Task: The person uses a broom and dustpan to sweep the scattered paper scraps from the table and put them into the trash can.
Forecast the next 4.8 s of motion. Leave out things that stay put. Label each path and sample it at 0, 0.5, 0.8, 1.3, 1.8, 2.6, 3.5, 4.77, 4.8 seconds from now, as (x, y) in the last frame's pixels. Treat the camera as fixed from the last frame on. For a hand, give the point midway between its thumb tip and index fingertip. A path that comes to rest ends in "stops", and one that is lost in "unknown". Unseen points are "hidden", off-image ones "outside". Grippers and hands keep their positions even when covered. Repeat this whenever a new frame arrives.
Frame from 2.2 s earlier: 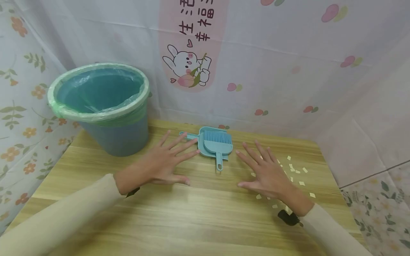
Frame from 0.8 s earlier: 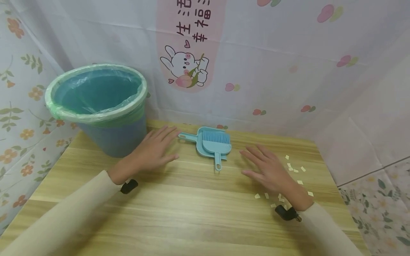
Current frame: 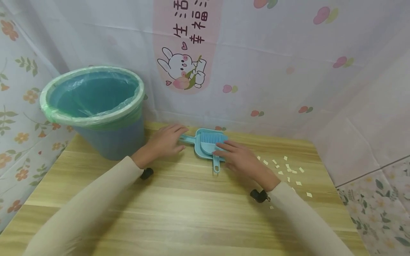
light blue dustpan: (206, 144) (206, 144) (206, 144) (206, 145) (204, 149) (203, 165) (202, 181) (203, 184) (203, 184)
small light blue hand broom: (215, 148) (215, 148) (214, 148) (213, 148) (213, 153) (211, 169) (214, 180) (245, 180) (245, 180)
left hand: (188, 138) (190, 139) (192, 140) (194, 141) (192, 147) (189, 163) (188, 179) (186, 183) (186, 183)
right hand: (222, 159) (216, 160) (215, 159) (215, 161) (215, 166) (212, 185) (218, 191) (249, 177) (249, 177)

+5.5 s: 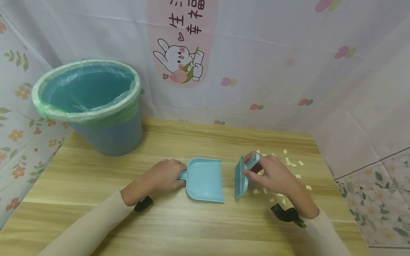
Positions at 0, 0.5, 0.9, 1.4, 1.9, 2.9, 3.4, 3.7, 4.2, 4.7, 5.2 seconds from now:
small light blue hand broom: (243, 174) (243, 174) (243, 174) (243, 174) (255, 168) (279, 163) (277, 165) (269, 164) (250, 166) (263, 165) (261, 177)
bunch of pale yellow paper scraps: (262, 175) (262, 175) (262, 175) (262, 175) (262, 175) (262, 175) (262, 175) (262, 179) (254, 178) (250, 182) (249, 181)
right hand: (247, 169) (246, 168) (246, 167) (246, 167) (261, 164) (284, 157) (280, 160) (270, 160) (251, 166) (262, 165) (258, 171)

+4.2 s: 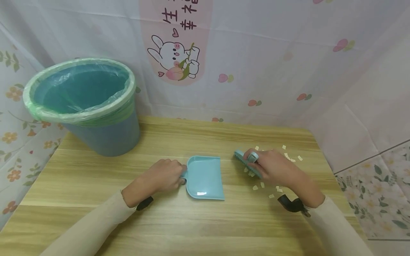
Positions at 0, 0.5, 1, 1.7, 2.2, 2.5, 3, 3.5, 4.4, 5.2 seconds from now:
small light blue hand broom: (249, 163) (261, 162) (259, 174) (255, 157) (244, 171) (261, 169) (254, 176) (252, 169) (246, 174) (225, 173)
bunch of pale yellow paper scraps: (252, 176) (249, 179) (248, 178) (246, 176) (246, 180) (247, 180) (245, 181) (244, 179) (241, 179) (210, 184)
right hand: (250, 163) (261, 162) (257, 169) (256, 156) (254, 177) (259, 169) (255, 168) (252, 162) (247, 173) (224, 168)

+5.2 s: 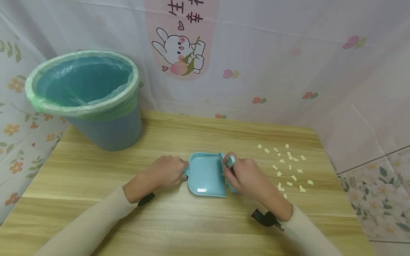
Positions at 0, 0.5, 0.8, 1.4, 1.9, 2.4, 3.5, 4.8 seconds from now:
light blue dustpan: (206, 174) (206, 174) (206, 174) (206, 174) (202, 175) (203, 176) (202, 173) (176, 109)
small light blue hand broom: (228, 171) (237, 164) (239, 170) (238, 170) (238, 170) (227, 170) (239, 161) (242, 164)
bunch of pale yellow paper scraps: (213, 182) (195, 184) (195, 183) (195, 184) (192, 184) (191, 185) (192, 183) (164, 123)
left hand: (186, 176) (186, 175) (187, 175) (187, 175) (183, 175) (183, 176) (183, 174) (147, 117)
right hand: (227, 166) (240, 158) (242, 164) (240, 164) (240, 164) (229, 167) (245, 153) (247, 154)

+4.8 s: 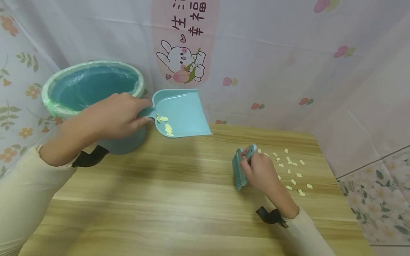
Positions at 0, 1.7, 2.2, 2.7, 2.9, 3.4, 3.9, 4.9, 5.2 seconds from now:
light blue dustpan: (178, 113) hidden (84, 82) (79, 76) (76, 73) (78, 71) (117, 79) (204, 155) (208, 167)

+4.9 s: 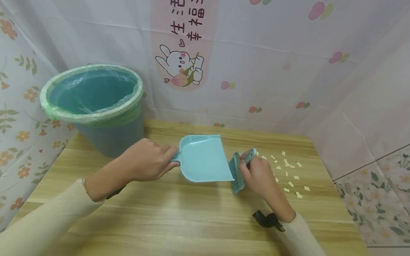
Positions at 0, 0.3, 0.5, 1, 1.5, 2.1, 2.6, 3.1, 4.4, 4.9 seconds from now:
light blue dustpan: (202, 158) (206, 170) (208, 175) (208, 181) stops
small light blue hand broom: (238, 171) (238, 170) (238, 170) (239, 170) (239, 170) (256, 167) (288, 157) (271, 145) (279, 159) (267, 160)
left hand: (176, 161) (182, 171) (186, 175) (190, 180) stops
right hand: (244, 161) (245, 161) (245, 161) (246, 161) (246, 161) (264, 157) (293, 150) (275, 147) (285, 162) (273, 163)

